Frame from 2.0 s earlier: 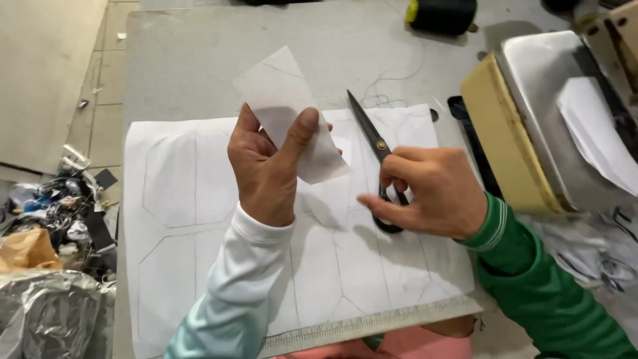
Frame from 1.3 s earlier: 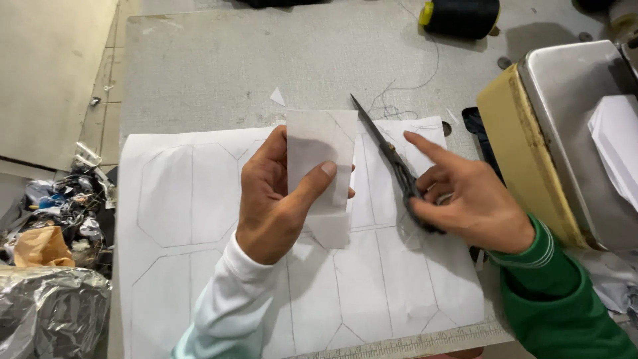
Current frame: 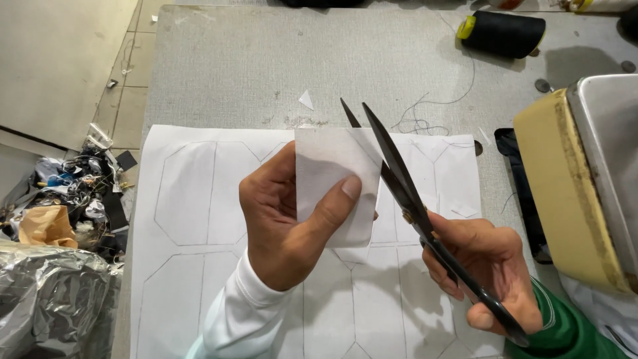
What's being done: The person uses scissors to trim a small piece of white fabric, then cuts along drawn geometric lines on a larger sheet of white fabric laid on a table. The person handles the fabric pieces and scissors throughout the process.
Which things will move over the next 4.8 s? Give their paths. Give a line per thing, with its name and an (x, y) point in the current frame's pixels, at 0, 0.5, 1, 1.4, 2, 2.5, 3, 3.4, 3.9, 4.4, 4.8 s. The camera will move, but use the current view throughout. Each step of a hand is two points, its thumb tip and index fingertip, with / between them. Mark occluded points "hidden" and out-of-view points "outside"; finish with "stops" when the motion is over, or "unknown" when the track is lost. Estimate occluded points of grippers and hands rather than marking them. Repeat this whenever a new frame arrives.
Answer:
small white fabric piece: (335, 182) (338, 184) (342, 188) (344, 191) (343, 189) (345, 192) (344, 192) (341, 191) (339, 191) (336, 192) (333, 195)
left hand: (356, 180)/(351, 165) (360, 185)/(362, 179) (365, 190)/(367, 186) (368, 192)/(369, 191) (366, 189)/(373, 182) (370, 187)/(371, 185) (364, 187)/(365, 192) (362, 185)/(364, 186) (359, 188)/(361, 192) (357, 189)/(350, 206) (353, 189)/(344, 212)
right hand: (477, 317)/(427, 212) (476, 320)/(428, 213) (473, 323)/(428, 213) (480, 324)/(431, 214) (470, 317)/(426, 208) (463, 311)/(437, 214) (460, 306)/(438, 213) (460, 303)/(441, 216) (462, 301)/(446, 215) (460, 302)/(448, 219) (453, 300)/(447, 218)

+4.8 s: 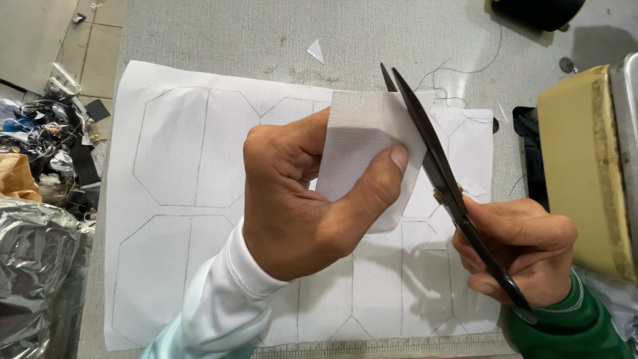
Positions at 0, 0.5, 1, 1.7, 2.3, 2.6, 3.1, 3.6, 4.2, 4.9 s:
black tailor's scissors: (448, 191) (459, 129) (445, 129) (502, 138) (502, 138) (502, 138) (502, 138) (502, 138) (502, 138) (479, 141)
small white fabric piece: (370, 157) (355, 143) (386, 144) (476, 171) (463, 183) (489, 205) (391, 131) (380, 118) (345, 126) (359, 97)
left hand: (396, 151)/(383, 178) (375, 136)/(376, 125) (384, 131)/(348, 118) (447, 188)/(442, 210) (466, 200)/(429, 152) (466, 200)/(432, 203) (430, 155)/(428, 161) (424, 141)/(416, 140) (382, 142)/(365, 145) (387, 127)/(385, 126)
right hand: (468, 282)/(471, 196) (445, 214)/(477, 146) (449, 184)/(460, 148) (510, 207)/(488, 180) (509, 209)/(495, 199) (559, 249)/(526, 208) (529, 185)/(570, 200) (477, 204)/(519, 210) (446, 187)/(464, 160) (460, 195)/(457, 131)

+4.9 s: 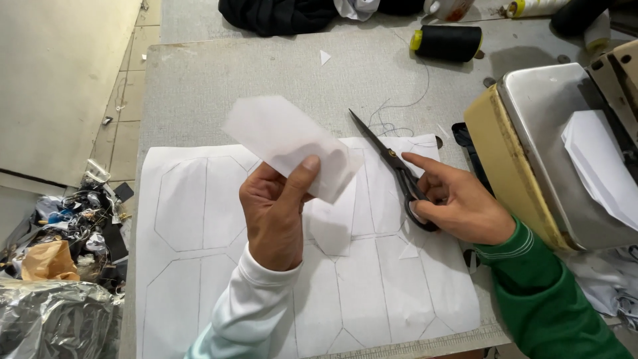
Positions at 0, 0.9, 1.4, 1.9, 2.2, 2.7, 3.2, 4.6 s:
black tailor's scissors: (393, 158) (371, 191) (367, 199) (370, 197) (370, 196) (371, 195) (372, 194) (377, 193)
small white fabric piece: (291, 145) (259, 148) (259, 155) (267, 157) (265, 156) (260, 155) (256, 154) (250, 154)
left hand: (314, 160)/(315, 160) (304, 156)/(302, 172) (319, 164)/(312, 168) (328, 169)/(319, 172) (330, 168)/(319, 182) (326, 168)/(318, 172) (323, 166)/(314, 174) (318, 165)/(310, 168)
right hand: (415, 203)/(403, 152) (423, 269)/(396, 194) (430, 279)/(398, 195) (433, 280)/(403, 197) (428, 278)/(400, 197) (424, 278)/(402, 196) (420, 275)/(400, 195) (410, 266)/(402, 199)

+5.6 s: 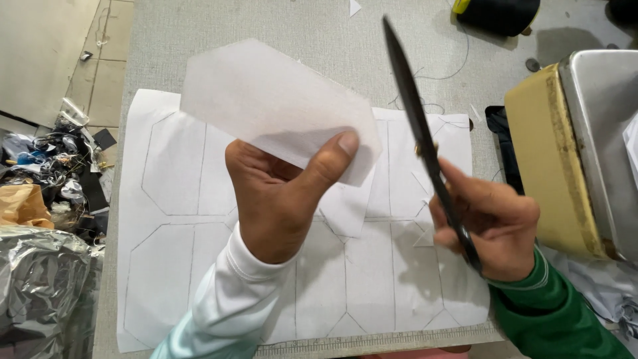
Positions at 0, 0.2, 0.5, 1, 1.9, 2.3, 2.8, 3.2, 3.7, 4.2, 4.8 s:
black tailor's scissors: (427, 149) (439, 113) (415, 100) (431, 128) stops
small white fabric piece: (281, 108) (292, 84) (398, 151) (329, 62) (325, 45) (315, 40) (314, 41) (328, 61) (387, 170) (400, 156) (402, 152)
small white fabric piece: (347, 207) (347, 207) (347, 207) (347, 207) (363, 204) (363, 220) (361, 237) (376, 225) (426, 185) (426, 173) (427, 166)
left hand: (355, 138)/(348, 148) (345, 138)/(359, 129) (351, 186)/(335, 187) (295, 105)/(298, 111) (280, 78)/(270, 82) (264, 72)/(258, 87) (265, 73)/(260, 79) (287, 76)/(284, 91) (373, 163)/(365, 157) (384, 159)/(377, 130) (368, 145)/(372, 117)
right hand: (435, 241)/(447, 159) (428, 175)/(453, 135) (452, 175)/(450, 142) (388, 222)/(398, 166) (360, 316)/(332, 225) (346, 294)/(335, 237) (344, 269)/(341, 251) (353, 242)/(354, 197) (440, 156)/(422, 141) (438, 171)/(461, 120) (447, 165)/(456, 136)

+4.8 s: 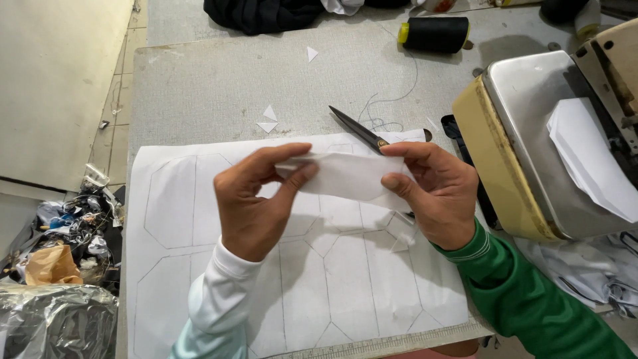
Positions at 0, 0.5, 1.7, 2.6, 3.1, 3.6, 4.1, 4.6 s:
small white fabric piece: (344, 170) (381, 122) (365, 174) (362, 168) (360, 167) (357, 166) (356, 168) (349, 174)
small white fabric piece: (354, 178) (382, 163) (367, 181) (362, 172) (360, 170) (358, 170) (356, 171) (349, 177)
left hand: (312, 168)/(307, 146) (346, 177)/(334, 185) (326, 172)/(333, 155) (312, 166)/(307, 150) (313, 167)/(301, 152) (310, 165)/(301, 152) (304, 165)/(295, 153) (297, 161)/(290, 151)
right hand: (388, 175)/(392, 150) (396, 160)/(413, 126) (404, 165)/(412, 176) (406, 159)/(416, 140) (403, 158)/(412, 138) (404, 159)/(414, 136) (406, 159)/(418, 135) (406, 156)/(412, 142)

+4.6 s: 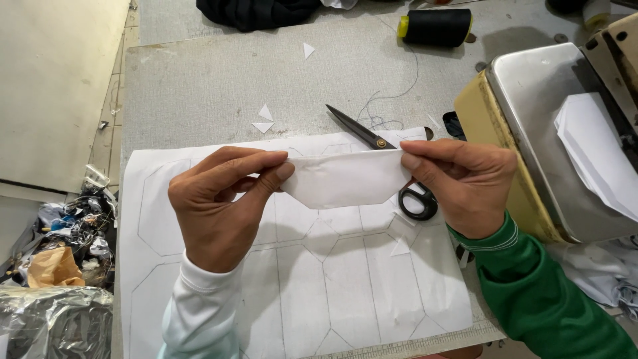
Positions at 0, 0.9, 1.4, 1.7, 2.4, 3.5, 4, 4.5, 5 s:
small white fabric piece: (345, 177) (394, 204) (596, 159) (606, 164) (619, 187) (611, 153) stops
small white fabric piece: (345, 181) (395, 209) (597, 162) (607, 167) (620, 190) (612, 155) stops
large white fabric sheet with drawn outlines: (294, 248) (294, 248) (294, 248) (294, 248) (294, 248) (294, 248) (294, 248) (294, 248) (287, 262)
left hand: (289, 166)/(280, 156) (366, 197)/(339, 142) (598, 131)/(620, 117) (623, 150)/(615, 131) outside (402, 196)/(404, 179) (302, 201)/(288, 154) (295, 202)/(279, 160) (278, 213)/(260, 177)
right hand: (405, 157)/(411, 143) (485, 237)/(491, 228) outside outside outside (579, 305)/(578, 280) (390, 172)/(393, 142) (411, 210)/(393, 161) (403, 184)/(399, 136)

